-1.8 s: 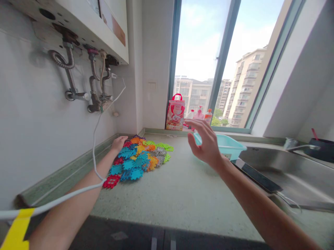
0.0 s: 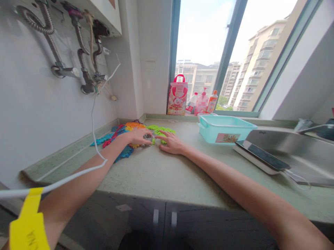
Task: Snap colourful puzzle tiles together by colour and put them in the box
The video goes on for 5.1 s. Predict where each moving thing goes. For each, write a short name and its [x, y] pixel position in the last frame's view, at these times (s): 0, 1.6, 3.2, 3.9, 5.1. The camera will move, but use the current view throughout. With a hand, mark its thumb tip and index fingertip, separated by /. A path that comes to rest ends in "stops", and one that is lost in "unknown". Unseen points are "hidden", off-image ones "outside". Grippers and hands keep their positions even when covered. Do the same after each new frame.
bunch of green puzzle tiles: [162, 136] [167, 135] [168, 142] stops
pile of multicoloured puzzle tiles: [124, 138] [116, 138] stops
left hand: [150, 144]/[152, 138] [168, 128]/[165, 127] [150, 135]/[153, 132] [154, 127]/[153, 128] [159, 140]/[162, 138]
right hand: [160, 146]/[154, 137] [171, 138]/[169, 132] [173, 137]/[170, 135] [190, 133]/[189, 136] [182, 138]/[181, 138]

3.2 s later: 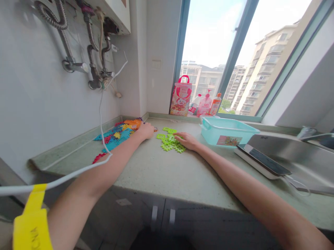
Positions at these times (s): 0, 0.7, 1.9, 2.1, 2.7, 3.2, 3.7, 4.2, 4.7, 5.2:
left hand: [153, 133]/[155, 131] [157, 125]/[155, 126] [162, 138]/[164, 137] [163, 141]/[166, 138] [162, 140]/[163, 134] [164, 143]/[166, 138] [170, 147]/[166, 141] [167, 146]/[161, 142] [169, 152]/[167, 145] [162, 132]/[163, 129]
right hand: [175, 136]/[172, 135] [192, 134]/[191, 137] [184, 138]/[183, 138] [185, 141]/[184, 140] [176, 140]/[176, 135] [177, 142]/[176, 137] [180, 142]/[180, 137] [179, 145]/[180, 139] [180, 142]/[180, 135] [175, 145]/[174, 139]

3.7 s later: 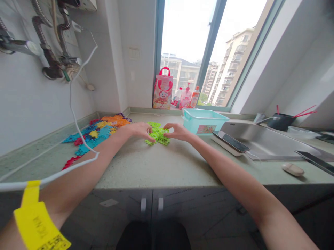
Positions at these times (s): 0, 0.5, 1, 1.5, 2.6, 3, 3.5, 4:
bunch of green puzzle tiles: [159, 134] [157, 135] [161, 135] [158, 136] [158, 139] [172, 120] [201, 111] [198, 116]
left hand: [154, 141]/[150, 135] [151, 140]/[146, 137] [154, 146]/[151, 139] [146, 126]/[147, 124] [151, 130]/[147, 126] stops
right hand: [164, 135]/[163, 130] [164, 138]/[164, 132] [164, 135]/[164, 129] [160, 139]/[158, 133] [158, 146]/[156, 138] [171, 125]/[172, 118] [197, 114]/[204, 112] [195, 116]/[202, 119]

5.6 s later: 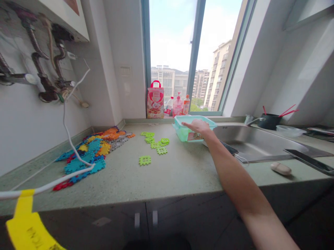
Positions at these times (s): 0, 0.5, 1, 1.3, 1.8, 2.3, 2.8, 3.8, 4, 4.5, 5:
bunch of green puzzle tiles: [156, 144] [156, 144] [156, 146] [158, 151] [160, 154] [159, 152] [159, 151] [160, 152] stops
right hand: [182, 123]/[192, 127] [177, 118]/[176, 115] unknown

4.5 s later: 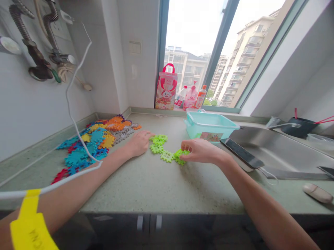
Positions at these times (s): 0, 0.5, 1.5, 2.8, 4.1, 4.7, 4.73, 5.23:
bunch of green puzzle tiles: [171, 153] [168, 152] [165, 150] [166, 154] [173, 140] [170, 141] [169, 142] [169, 145]
left hand: [147, 141]/[154, 136] [145, 142]/[152, 134] [154, 157]/[152, 144] [153, 148]/[159, 144] [156, 154]/[164, 146] [160, 154]/[160, 141] [161, 155]/[160, 141] [161, 157]/[159, 141]
right hand: [181, 157]/[183, 153] [183, 160]/[182, 155] [173, 161]/[170, 155] [170, 163]/[167, 154] [175, 145]/[177, 138] [170, 147]/[173, 139] [169, 148]/[172, 140] [169, 151]/[171, 141]

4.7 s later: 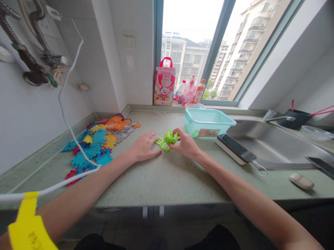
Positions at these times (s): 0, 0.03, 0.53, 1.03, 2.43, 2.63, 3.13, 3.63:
bunch of green puzzle tiles: [169, 139] [169, 140] [169, 142] [167, 138] [202, 116] [193, 130] stops
left hand: [161, 152]/[159, 139] [161, 152]/[160, 139] [161, 154]/[158, 139] [164, 156]/[161, 136] [159, 141]/[155, 131] [159, 143]/[156, 132] [162, 149]/[164, 139] [142, 166]/[146, 155]
right hand: [169, 145]/[173, 137] [169, 146]/[171, 138] [169, 148]/[170, 139] [169, 145]/[170, 135] [199, 118]/[202, 115] [195, 115]/[200, 113] [167, 146]/[171, 149] [163, 157]/[164, 160]

